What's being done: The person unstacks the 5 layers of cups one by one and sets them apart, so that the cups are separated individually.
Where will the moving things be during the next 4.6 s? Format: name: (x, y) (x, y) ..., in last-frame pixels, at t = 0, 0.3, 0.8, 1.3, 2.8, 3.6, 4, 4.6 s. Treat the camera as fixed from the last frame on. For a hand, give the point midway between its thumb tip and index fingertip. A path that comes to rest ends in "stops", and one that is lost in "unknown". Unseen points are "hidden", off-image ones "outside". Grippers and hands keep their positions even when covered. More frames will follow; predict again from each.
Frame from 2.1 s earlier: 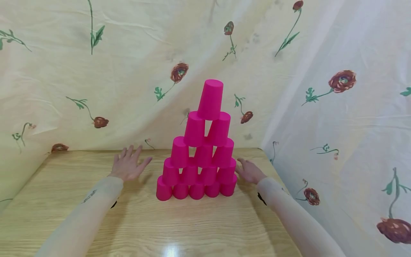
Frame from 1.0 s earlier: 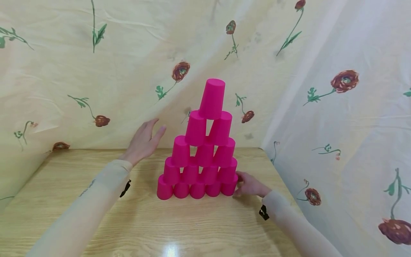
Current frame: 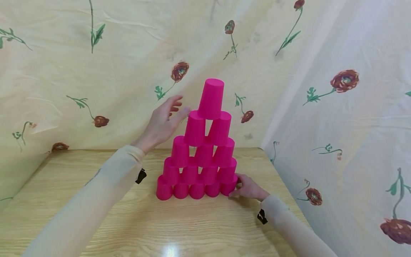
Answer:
pink plastic cup: (212, 99) (212, 99) (211, 98) (211, 98) (156, 103) (117, 130) (98, 143) (77, 160)
left hand: (193, 103) (206, 101) (220, 100) (222, 99) (166, 101) (124, 128) (106, 142) (84, 160)

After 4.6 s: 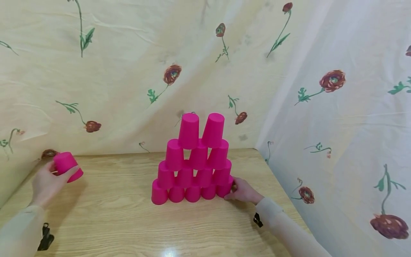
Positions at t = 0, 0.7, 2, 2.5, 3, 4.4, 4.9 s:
pink plastic cup: (68, 166) (51, 183) hidden (40, 178) stops
left hand: (76, 166) (55, 180) unknown

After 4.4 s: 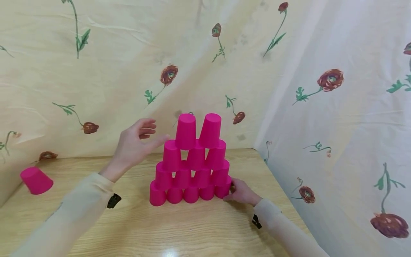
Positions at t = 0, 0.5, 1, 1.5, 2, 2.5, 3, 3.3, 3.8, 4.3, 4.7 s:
pink plastic cup: (186, 131) (186, 131) (186, 131) (186, 131) (184, 129) (173, 123) (159, 123) (142, 126) (122, 142) (107, 159) (97, 169)
left hand: (168, 129) (184, 132) (191, 134) (194, 133) (191, 131) (181, 124) (165, 124) (149, 127) (127, 142) (115, 159) (104, 170)

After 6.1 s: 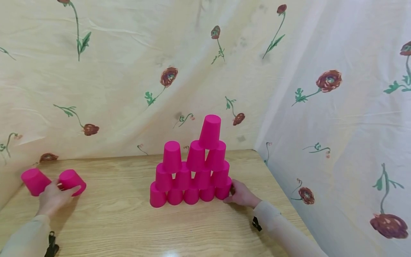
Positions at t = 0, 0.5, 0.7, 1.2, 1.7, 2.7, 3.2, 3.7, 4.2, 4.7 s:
pink plastic cup: (73, 182) (66, 180) (64, 180) (62, 179) (59, 178) stops
left hand: (75, 181) (71, 183) (70, 184) (68, 187) (64, 188) (93, 161) (144, 131) (181, 125) (203, 127) (214, 130)

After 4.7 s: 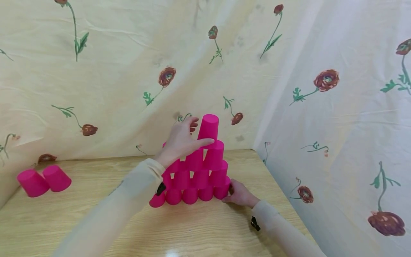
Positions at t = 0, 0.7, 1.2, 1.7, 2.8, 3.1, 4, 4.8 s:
pink plastic cup: (208, 131) (208, 131) (201, 120) (167, 115) (121, 159) (110, 169) (88, 185) (82, 183)
left hand: (212, 130) (218, 132) (209, 123) (177, 117) (129, 159) (119, 169) (95, 187) (89, 187)

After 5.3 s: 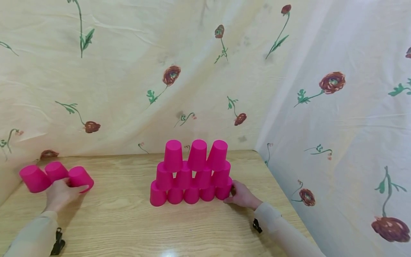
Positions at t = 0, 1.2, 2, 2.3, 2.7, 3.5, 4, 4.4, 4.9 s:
left hand: (87, 185) (81, 185) (81, 188) (93, 184) (124, 160) (167, 155) (181, 153) (183, 154) (179, 149)

